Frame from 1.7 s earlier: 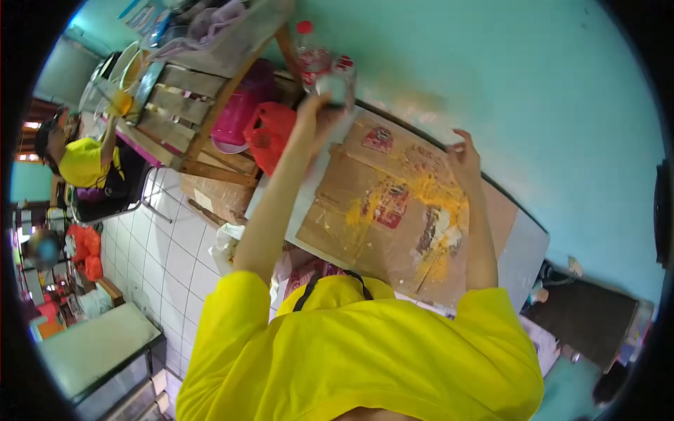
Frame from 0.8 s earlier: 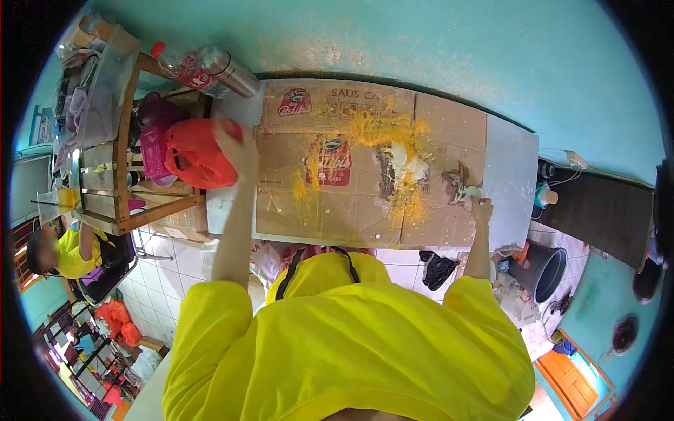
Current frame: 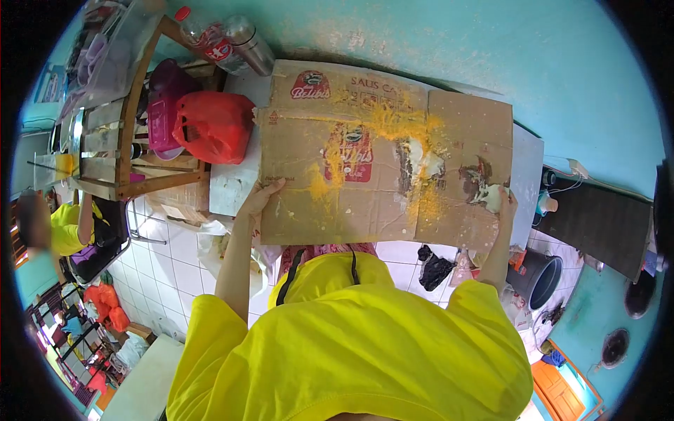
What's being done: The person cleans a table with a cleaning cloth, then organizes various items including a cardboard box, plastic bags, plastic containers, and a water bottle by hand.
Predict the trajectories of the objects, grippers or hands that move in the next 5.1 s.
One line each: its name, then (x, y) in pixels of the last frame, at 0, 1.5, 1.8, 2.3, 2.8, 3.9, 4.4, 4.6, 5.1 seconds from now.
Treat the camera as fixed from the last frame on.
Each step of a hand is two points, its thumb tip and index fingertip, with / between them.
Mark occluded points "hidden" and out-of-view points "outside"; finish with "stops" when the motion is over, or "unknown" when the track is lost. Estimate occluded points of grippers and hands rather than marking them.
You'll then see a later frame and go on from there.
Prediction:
flattened cardboard box: (385, 158) (343, 179) (336, 192) (252, 271) (235, 296) (242, 281) (234, 288) (230, 297) (217, 284)
left hand: (284, 179)/(284, 174) (289, 217)/(290, 212) (288, 239)/(288, 230) (228, 330)/(226, 319) (169, 333)/(174, 324) (161, 311)/(171, 302) (200, 319)/(206, 306) (205, 328)/(210, 315) (207, 310)/(215, 298)
right hand: (502, 187)/(499, 188) (416, 195)/(430, 192) (421, 200)/(436, 191) (320, 264)/(331, 257) (291, 284)/(304, 273) (289, 284)/(295, 273) (265, 299)/(268, 286) (269, 301)/(271, 289) (265, 321)/(258, 305)

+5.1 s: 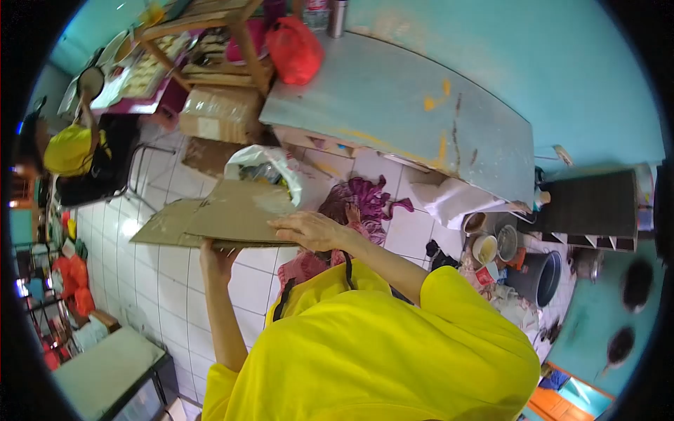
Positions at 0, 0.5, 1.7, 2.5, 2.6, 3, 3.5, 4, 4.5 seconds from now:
flattened cardboard box: (223, 216) (241, 201) (203, 227) (214, 249) (217, 248) (212, 244) (211, 221) (219, 217) (225, 207)
pink cleaning cloth: hidden hidden hidden (319, 132) (320, 132) (278, 161) (342, 169) (461, 134) (376, 95)
left hand: (207, 232)/(219, 225) (197, 222)/(205, 226) (196, 236)/(198, 240) (207, 289)/(202, 295) (209, 295)/(205, 299) (207, 285)/(202, 290) (193, 257)/(183, 256) (196, 245)/(181, 246) (201, 224)/(184, 229)
right hand: (284, 234)/(277, 220) (438, 146)/(451, 138) (247, 240)/(234, 226) (323, 143)/(328, 135) (324, 142)/(327, 136) (287, 168)/(288, 165) (376, 148)/(372, 142) (442, 139)/(457, 133) (396, 114)/(392, 105)

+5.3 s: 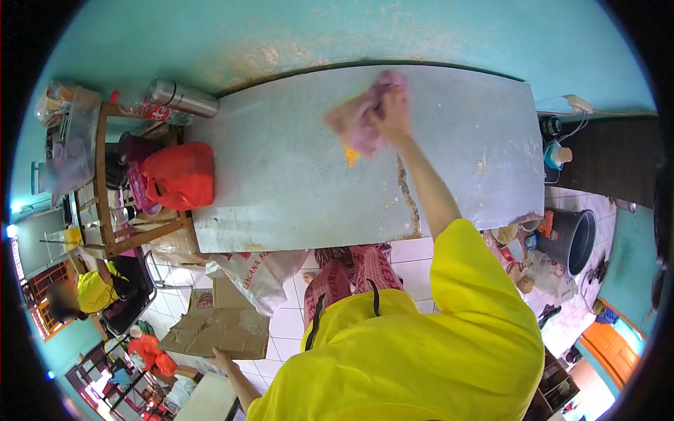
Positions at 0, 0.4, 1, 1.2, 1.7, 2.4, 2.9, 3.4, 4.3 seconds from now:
flattened cardboard box: (221, 324) (212, 329) (182, 344) (173, 346) (162, 347) (171, 353) (186, 362) (186, 355) (182, 331)
pink cleaning cloth: (365, 114) (262, 265) (272, 154) (228, 263) (231, 171) (245, 187) (232, 227) (207, 273) (526, 215)
left hand: (214, 348)/(204, 350) (205, 358)/(195, 362) (184, 385)/(168, 383) (179, 391)/(160, 388) (171, 397)/(155, 390) (179, 397)/(170, 396) (190, 395)/(178, 393) (188, 392)/(175, 387) (148, 417)/(122, 398)
right hand: (369, 111)/(382, 97) (271, 260)/(262, 254) (267, 153)/(267, 138) (235, 266)/(228, 263) (230, 175)/(227, 171) (245, 194)/(239, 184) (247, 236)/(238, 220) (214, 277)/(210, 276) (525, 213)/(538, 204)

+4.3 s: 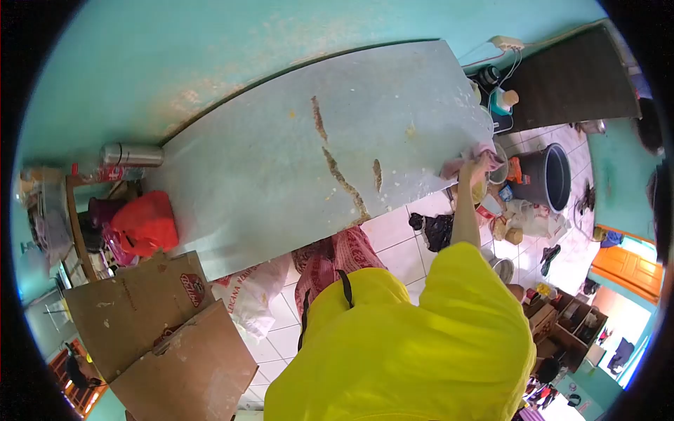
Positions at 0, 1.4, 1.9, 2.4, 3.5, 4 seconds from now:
flattened cardboard box: (163, 339) (154, 131) (139, 157) (103, 169) (189, 137) (141, 355)
pink cleaning cloth: (473, 161) (363, 99) (309, 80) (386, 80) (367, 151) (321, 190)
right hand: (471, 159)/(481, 147) (376, 104)/(374, 92) (313, 88)/(310, 80) (392, 88)/(381, 80) (369, 178)/(363, 159) (335, 209)/(322, 199)

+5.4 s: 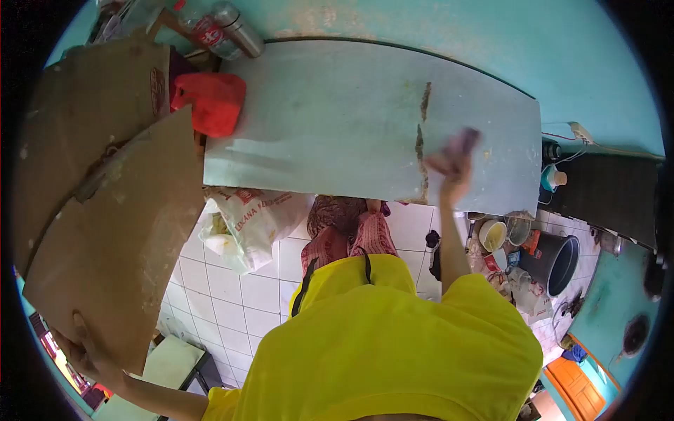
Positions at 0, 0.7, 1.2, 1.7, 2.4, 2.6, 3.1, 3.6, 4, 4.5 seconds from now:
flattened cardboard box: (111, 200) (418, 107) (412, 115) (410, 118) (388, 113) stops
red plastic bag: (211, 102) (211, 102) (211, 102) (211, 102) (218, 98) (217, 93) (216, 101) (231, 122) (289, 109) (416, 112)
pink cleaning cloth: (454, 153) (342, 195) (327, 184) (318, 184) (319, 49) (245, 119) (282, 75) (275, 83) (275, 83) (284, 88)
left hand: (72, 317)/(56, 304) (360, 93)/(348, 76) (361, 100)/(353, 93) (330, 99)/(324, 94) (202, 86)/(179, 91) (201, 79)/(186, 85) (198, 109)/(202, 107) (207, 126)/(203, 115) (250, 100)/(239, 93) (295, 95)/(277, 78)
right hand: (454, 170)/(464, 155) (346, 206)/(333, 193) (345, 204)/(329, 193) (330, 198)/(317, 191) (314, 55)/(316, 44) (251, 132)/(247, 127) (286, 86)/(278, 76) (225, 112)/(225, 104) (296, 78)/(299, 68) (424, 105)/(445, 85)

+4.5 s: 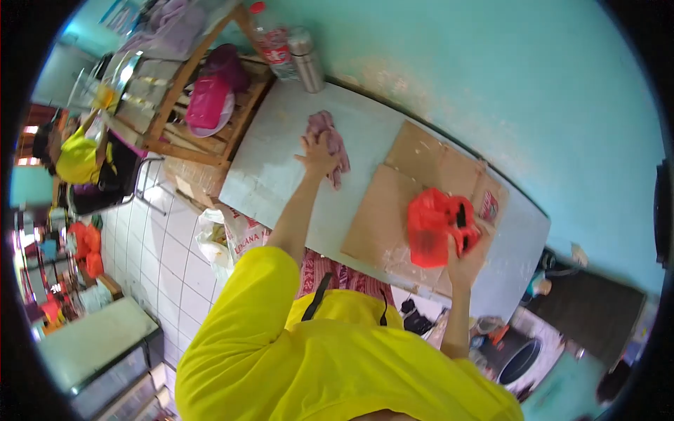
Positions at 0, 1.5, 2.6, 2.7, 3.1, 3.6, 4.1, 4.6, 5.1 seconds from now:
stainless steel thermos: (305, 60) (351, 137) (266, 216) (266, 216) (266, 216) (266, 216) (274, 205) hidden hidden
red plastic bag: (440, 227) (432, 238) stops
pink cleaning cloth: (327, 143) (255, 158) (243, 230) (241, 235) (238, 227) (270, 188) (274, 178) stops
pale lilac cloth: (168, 23) (168, 23) (168, 23) (168, 23) (168, 23) (174, 13) outside (305, 201) (310, 197)
left hand: (335, 155)/(324, 130) (256, 154)/(240, 143) (203, 247)/(208, 232) (196, 248)/(207, 232) (174, 254)/(168, 236) (207, 189)/(201, 164) (294, 219)/(272, 172) (295, 203)/(293, 179) (295, 210)/(285, 182)
right hand: (451, 236)/(477, 222) (330, 136)/(357, 113) (221, 263)/(211, 239) (220, 266)/(211, 253) (216, 245)/(220, 246) (116, 91)/(108, 81) unknown

